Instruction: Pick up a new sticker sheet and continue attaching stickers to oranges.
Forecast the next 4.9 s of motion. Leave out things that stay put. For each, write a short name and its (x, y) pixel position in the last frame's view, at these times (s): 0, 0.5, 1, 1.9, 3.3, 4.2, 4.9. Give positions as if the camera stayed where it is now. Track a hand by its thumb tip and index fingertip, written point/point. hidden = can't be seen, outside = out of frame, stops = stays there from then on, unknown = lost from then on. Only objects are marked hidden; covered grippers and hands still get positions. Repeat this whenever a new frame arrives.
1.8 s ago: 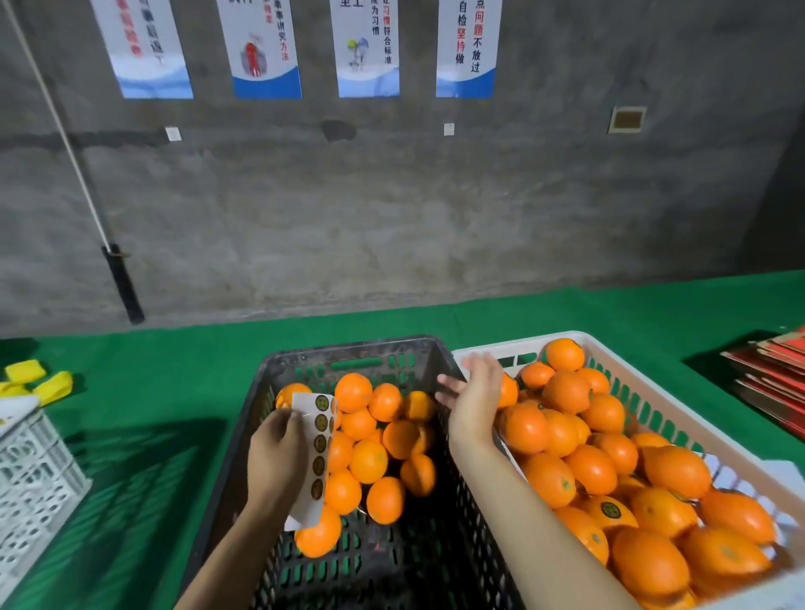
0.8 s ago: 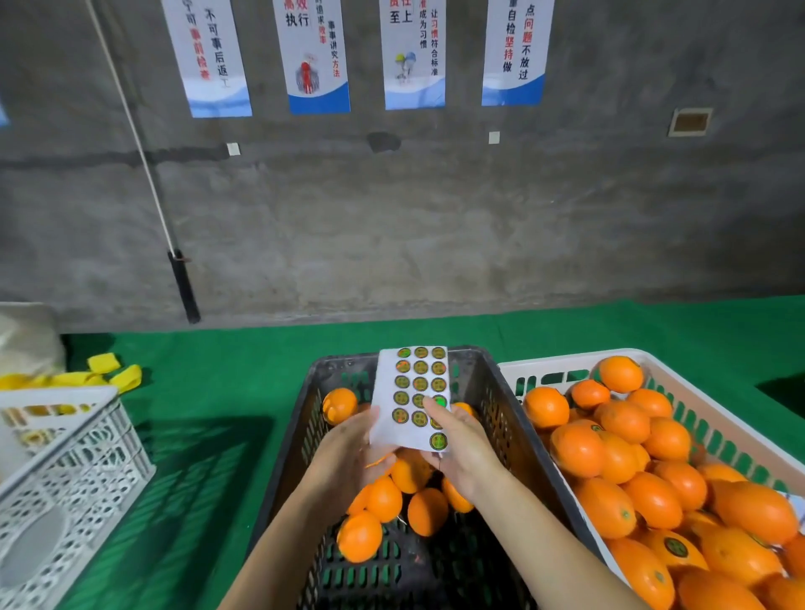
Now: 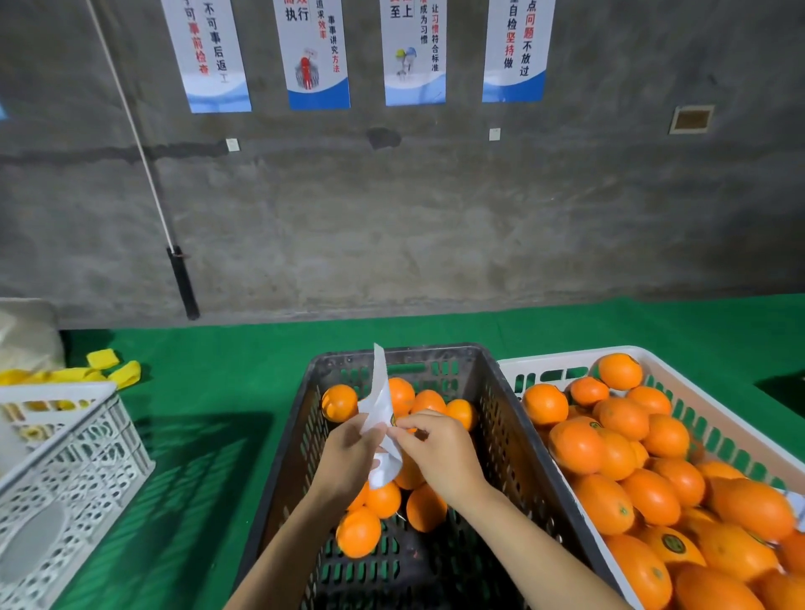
white sticker sheet: (380, 421) (381, 436) (372, 444) (354, 438) (372, 445) (415, 470) (400, 462)
orange: (426, 508) (426, 508) (426, 508) (426, 508) (419, 495) (581, 399) (581, 399)
left hand: (380, 422)/(390, 435) (379, 434)/(364, 461) (375, 440)/(352, 461) (351, 420)/(346, 447) (364, 425)/(358, 451) (401, 446)/(402, 476) (373, 442)/(390, 441)
right hand: (391, 426)/(388, 428) (391, 437)/(389, 457) (389, 446)/(384, 461) (447, 483)/(452, 493) (410, 515)/(427, 498) (571, 397)/(525, 385) (400, 439)/(411, 409)

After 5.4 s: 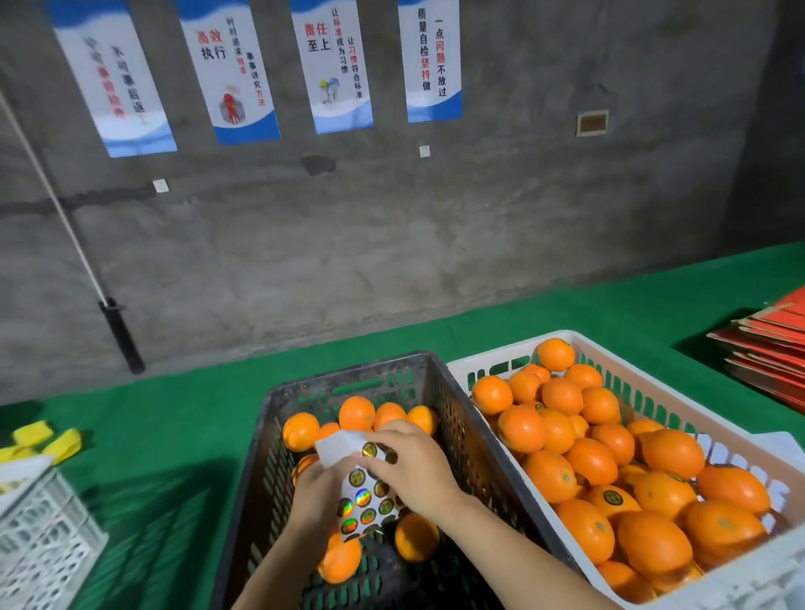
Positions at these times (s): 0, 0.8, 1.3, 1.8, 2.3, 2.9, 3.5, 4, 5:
white sticker sheet: (360, 483) (358, 506) (350, 497) (331, 473) (343, 477) (348, 458) (374, 459) (384, 457) (363, 460)
orange: (416, 536) (416, 536) (416, 536) (416, 536) (405, 564) (406, 555) (449, 377) (601, 408) (601, 408)
left hand: (362, 457)/(370, 460) (357, 449)/(362, 467) (352, 447)/(355, 461) (321, 437)/(308, 474) (330, 453)/(323, 482) (341, 446)/(329, 477) (379, 461)/(356, 485) (377, 453)/(365, 471) (345, 426)/(337, 466)
right hand: (358, 455)/(363, 428) (361, 456)/(370, 467) (365, 454)/(361, 451) (389, 493)/(401, 505) (407, 537)/(409, 544) (392, 562)/(410, 529) (474, 374)/(454, 381) (510, 371)/(492, 363) (374, 434)/(365, 424)

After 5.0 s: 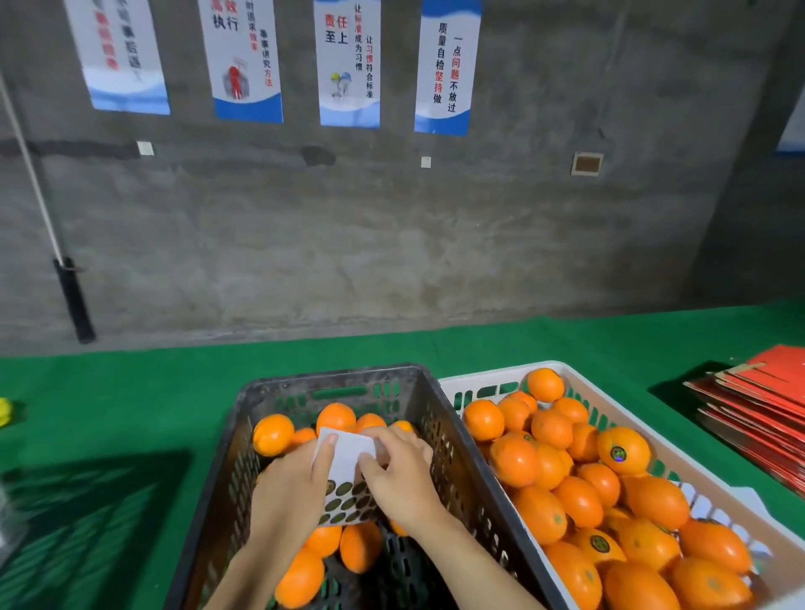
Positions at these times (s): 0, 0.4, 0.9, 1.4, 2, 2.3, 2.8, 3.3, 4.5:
white sticker sheet: (347, 478) (351, 508) (324, 463) (321, 477) (302, 465) (295, 436) (314, 458) stops
orange: (361, 546) (361, 546) (361, 546) (361, 546) (361, 546) (361, 546) (354, 547) (353, 548) (509, 412)
left hand: (332, 437)/(319, 482) (342, 451)/(347, 460) (315, 435)/(330, 442) (330, 439)/(340, 448) (284, 427)/(293, 431) (287, 434)/(287, 460) (309, 442)/(294, 475) (311, 444)/(297, 474) (313, 447)/(299, 462)
right hand: (361, 450)/(353, 437) (364, 443)/(348, 425) (344, 450)/(350, 425) (342, 441)/(359, 482) (377, 451)/(382, 477) (361, 512)/(379, 527) (362, 524)/(367, 536) (351, 567)/(358, 534) (519, 403)/(459, 388)

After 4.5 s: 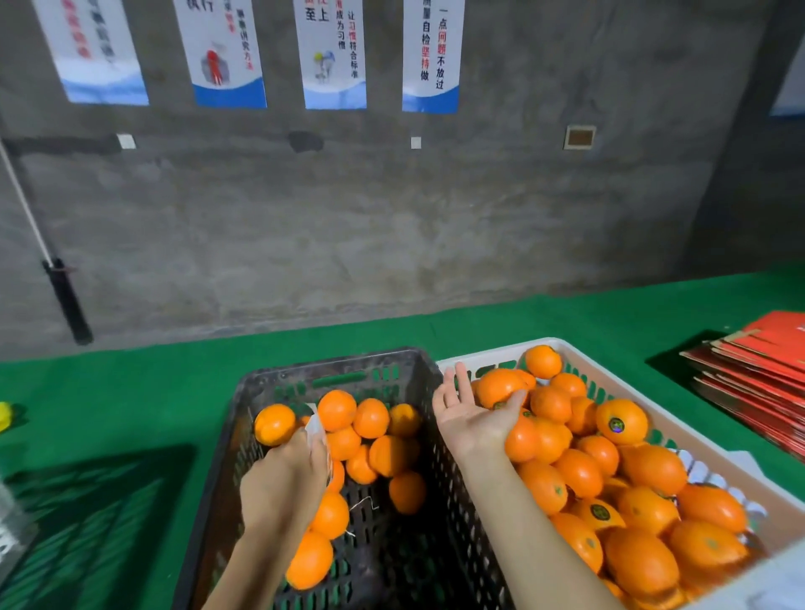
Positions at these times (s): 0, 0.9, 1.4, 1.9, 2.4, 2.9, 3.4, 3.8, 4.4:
white sticker sheet: (317, 443) (319, 472) (322, 475) (321, 463) (321, 462) (327, 464) (345, 445) (331, 444) (312, 439)
orange: (406, 492) (399, 490) (399, 518) (396, 570) (387, 447) (386, 450) (381, 442) stops
left hand: (314, 434)/(301, 449) (287, 452)/(289, 466) (291, 453)/(302, 454) (298, 445)/(313, 451) (286, 443)/(288, 451) (284, 435)/(275, 416) (346, 456)/(344, 433) (335, 431)/(343, 438) (373, 443)/(370, 447)
right hand: (517, 381)/(457, 369) (406, 505)/(412, 477) (391, 529)/(405, 489) (395, 575)/(389, 532) (367, 420)/(367, 417) (362, 425)/(373, 431) (366, 413)/(373, 416) (363, 414)/(373, 413) (365, 415)/(367, 426)

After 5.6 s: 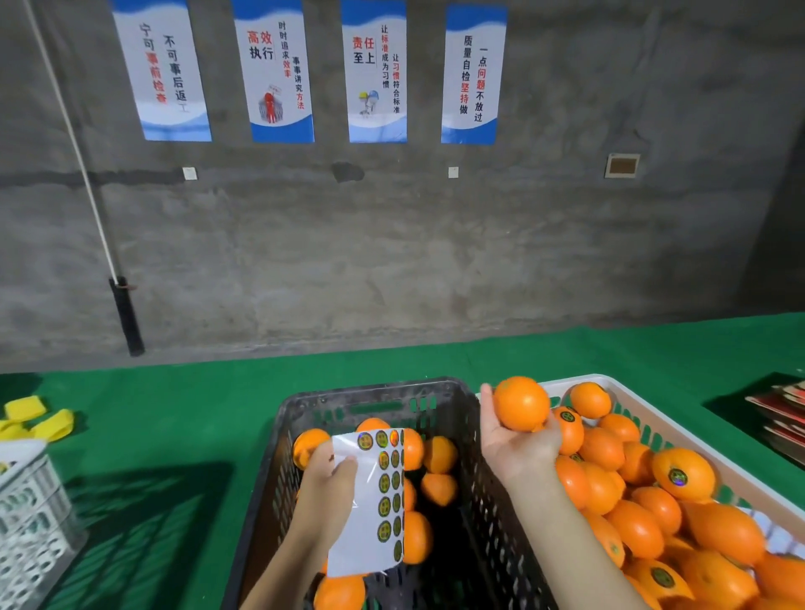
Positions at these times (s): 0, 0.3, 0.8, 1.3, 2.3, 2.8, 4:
white sticker sheet: (370, 499) (373, 497) (371, 508) (365, 520) (344, 580) (352, 508) (351, 507)
orange: (521, 402) (631, 474) stops
left hand: (351, 460)/(356, 464) (348, 462)/(362, 453) (356, 465)/(367, 454) (367, 456)/(352, 489) (337, 520)/(336, 518) (345, 508)/(342, 512) (341, 497)/(340, 498)
right hand: (541, 397)/(498, 390) (588, 430)/(545, 413) (372, 452)/(373, 436) (377, 455)/(384, 479) (413, 491)/(433, 515) (388, 428)/(390, 433) (361, 454)/(377, 410)

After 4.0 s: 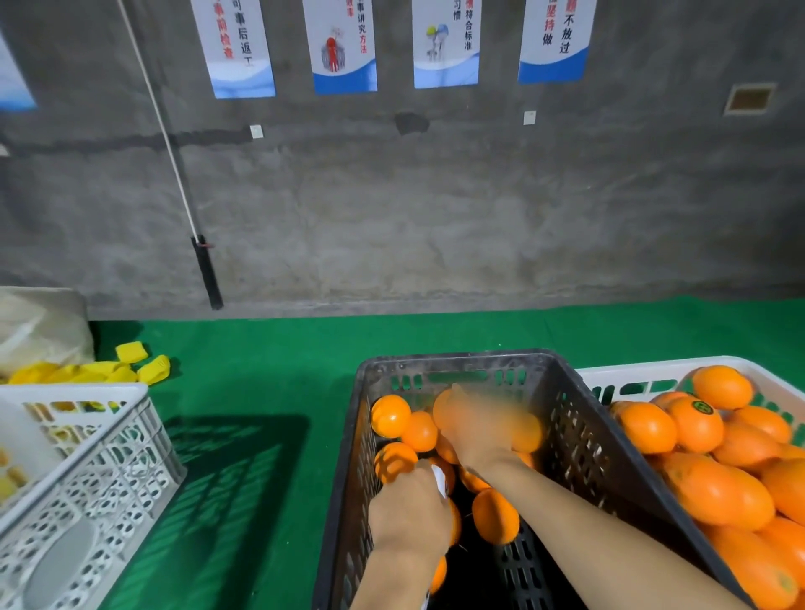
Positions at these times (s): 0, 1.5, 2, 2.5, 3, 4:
white sticker sheet: (439, 484) (465, 505) (474, 495) (471, 504) (437, 476) (431, 491)
orange: (454, 410) (762, 445) stops
orange: (440, 589) (440, 589) (440, 589) (440, 589) (440, 589) outside
left hand: (428, 473)/(426, 472) (437, 436)/(445, 438) (462, 421)/(470, 432) (474, 429)/(465, 472) (427, 417)/(423, 453) (428, 424)/(414, 467)
right hand: (442, 425)/(459, 379) (476, 443)/(470, 431) (477, 433)/(474, 413) (478, 439)/(484, 467) (494, 457)/(492, 472) outside/(407, 604)

